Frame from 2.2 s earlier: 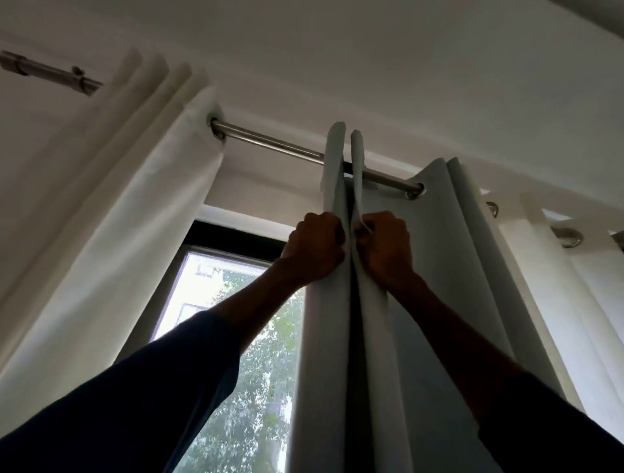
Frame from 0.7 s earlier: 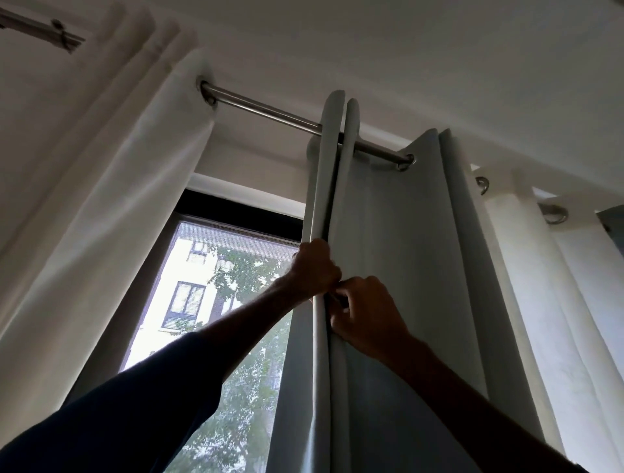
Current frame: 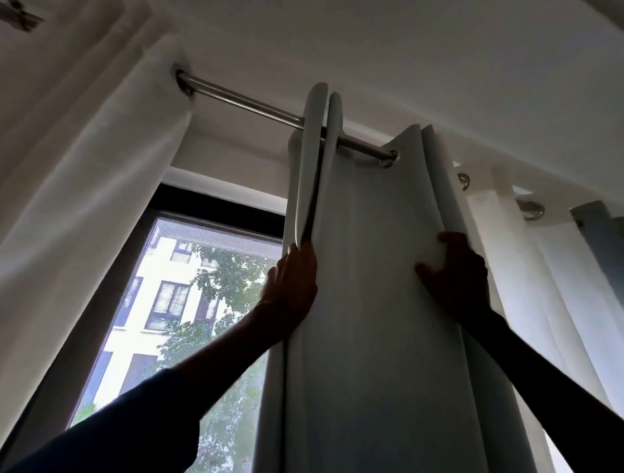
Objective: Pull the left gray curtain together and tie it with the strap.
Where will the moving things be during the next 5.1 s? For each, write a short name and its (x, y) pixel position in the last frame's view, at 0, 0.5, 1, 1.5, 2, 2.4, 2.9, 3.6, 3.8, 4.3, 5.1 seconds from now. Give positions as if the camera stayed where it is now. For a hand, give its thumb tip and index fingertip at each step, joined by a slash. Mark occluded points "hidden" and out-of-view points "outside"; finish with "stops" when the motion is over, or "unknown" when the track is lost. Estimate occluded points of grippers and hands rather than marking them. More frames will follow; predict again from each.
gray curtain: (375, 302) (358, 302) (358, 304) (373, 309) (377, 309) (379, 304) (369, 317) (338, 304) (319, 309) (333, 321) (339, 316)
left hand: (304, 275)/(301, 236) (296, 262)/(320, 228) (279, 270)/(280, 265) (299, 251)/(315, 229) (305, 281)/(331, 239) (312, 260)/(316, 269) (307, 280)/(311, 272) (307, 280)/(318, 270) (299, 281)/(297, 274) (306, 274)/(321, 249) (342, 257)/(329, 278)
right hand: (415, 265)/(442, 236) (384, 263)/(385, 260) (293, 239)/(295, 225) (319, 280)/(317, 279) (304, 306)/(310, 285) (306, 288)/(305, 309) (420, 264)/(423, 249) (374, 260)/(372, 269) (323, 236)/(319, 246) (342, 283)/(343, 301) (335, 288)/(331, 296)

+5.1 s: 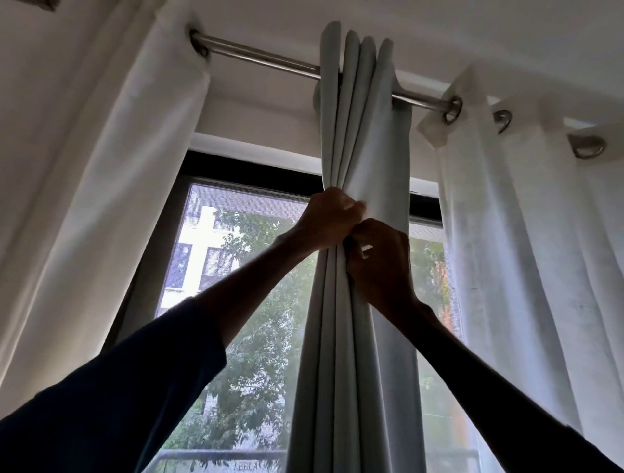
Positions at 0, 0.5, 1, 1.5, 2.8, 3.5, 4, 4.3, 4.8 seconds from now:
gray curtain: (359, 263) (363, 267) (312, 254) (331, 264) (335, 282) (339, 309) (347, 472) outside outside
left hand: (360, 207)/(349, 229) (350, 228)/(365, 212) (319, 203)/(335, 190) (332, 212)/(345, 201) (325, 244)/(347, 224) (320, 294)/(340, 273) (332, 452)/(340, 414) outside outside
right hand: (354, 237)/(350, 245) (389, 242)/(396, 231) (320, 219)/(301, 242) (363, 232)/(342, 243) (344, 261)/(331, 261) (345, 287)/(337, 286) (347, 467)/(347, 453) outside outside

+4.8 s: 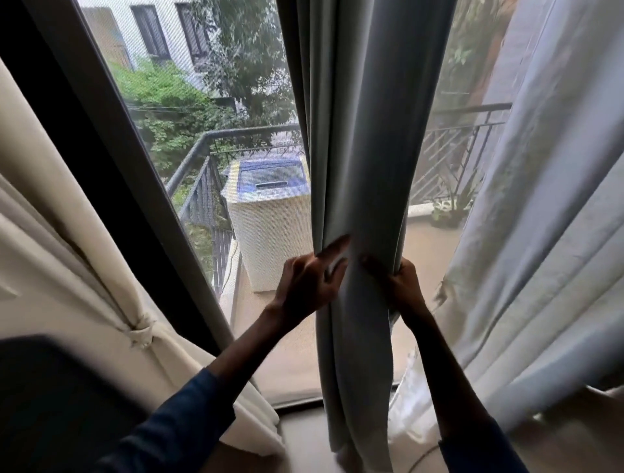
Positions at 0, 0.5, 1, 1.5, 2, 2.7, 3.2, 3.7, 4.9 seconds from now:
gray curtain: (361, 195) (358, 205) (367, 206) (360, 204) (354, 202) (352, 208) (351, 207) (342, 205) (342, 212)
gray fabric strap: hidden hidden hidden hidden hidden (362, 334) (357, 320) (371, 314) (348, 321)
left hand: (346, 259)/(349, 232) (339, 296)/(337, 303) (346, 290)/(346, 292) unknown
right hand: (366, 261)/(368, 262) (353, 299)/(357, 294) (357, 307)/(363, 290) unknown

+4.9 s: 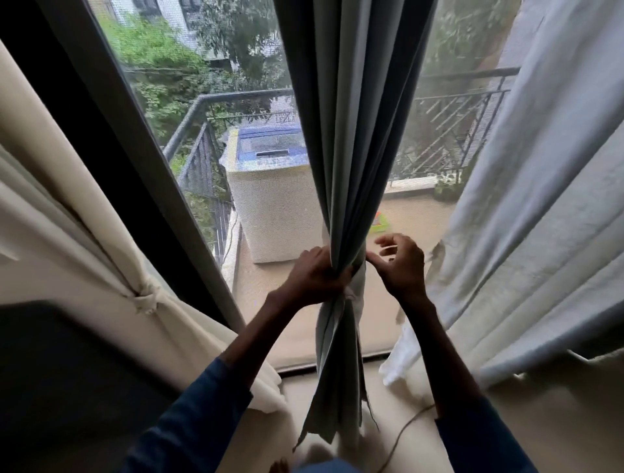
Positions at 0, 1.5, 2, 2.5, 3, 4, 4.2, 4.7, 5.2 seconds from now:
gray curtain: (349, 176) (340, 166) (350, 158) (355, 161) (356, 167) (363, 172) (367, 171) (352, 158) (347, 158)
gray fabric strap: (353, 288) (364, 268) (367, 255) (354, 267) (352, 272) (354, 283) (360, 287) (349, 268) (349, 272)
left hand: (355, 265)/(337, 268) (340, 242)/(329, 245) (354, 245)/(342, 253) (342, 259)/(346, 261) (348, 259)/(346, 264) (348, 253)/(343, 261) (353, 257)/(344, 263) (340, 242)/(336, 254) (339, 249)/(334, 257)
right hand: (363, 251)/(375, 248) (381, 267)/(384, 266) (390, 241)/(385, 231) (368, 248)/(365, 233) (367, 252)/(357, 237) (365, 282)/(358, 263) (374, 278)/(379, 276) (365, 273)/(347, 252) (365, 272)/(349, 252)

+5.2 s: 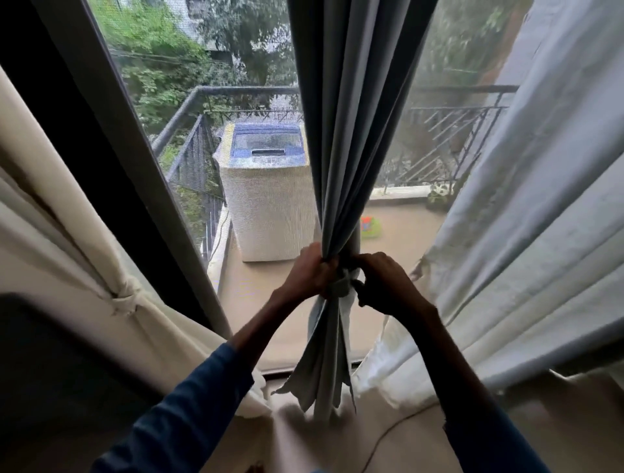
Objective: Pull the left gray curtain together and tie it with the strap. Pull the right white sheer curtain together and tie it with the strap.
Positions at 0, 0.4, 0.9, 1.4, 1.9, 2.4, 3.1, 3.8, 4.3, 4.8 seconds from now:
gray fabric strap: (341, 284) (344, 277) (338, 279) (342, 279) (343, 281) (352, 280) (356, 292) (333, 272) hidden hidden
left hand: (332, 259)/(327, 267) (335, 253)/(327, 265) (331, 253)/(324, 265) (334, 256)/(325, 268) (335, 261)/(328, 270) (339, 258)/(329, 270) (360, 269)/(343, 273) (374, 291)/(353, 305) (486, 241)/(485, 239) outside
right hand: (357, 284)/(342, 262) (357, 283)/(355, 275) (342, 288)/(334, 280) (342, 290)/(333, 284) (344, 304)/(336, 306) (358, 287)/(348, 282) (355, 295)/(347, 293) (406, 278)/(401, 272) (585, 223)/(580, 207) outside

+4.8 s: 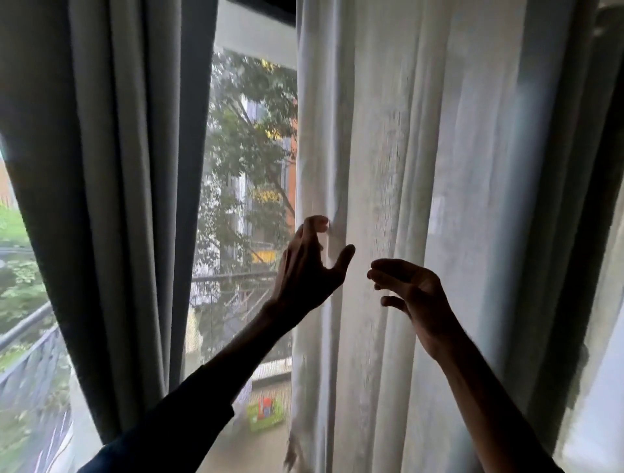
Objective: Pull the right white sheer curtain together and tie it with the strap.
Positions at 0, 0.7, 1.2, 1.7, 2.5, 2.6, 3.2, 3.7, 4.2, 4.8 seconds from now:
white sheer curtain: (400, 224) (400, 224) (364, 44) (393, 51) (441, 54) (434, 48) (386, 36) (416, 28) (412, 61) (426, 68)
left hand: (355, 248)/(328, 224) outside outside outside outside outside outside outside outside outside
right hand: (375, 277)/(373, 267) (397, 42)/(433, 22) outside outside/(441, 4) outside outside outside outside outside/(351, 5) (338, 13)/(337, 33)

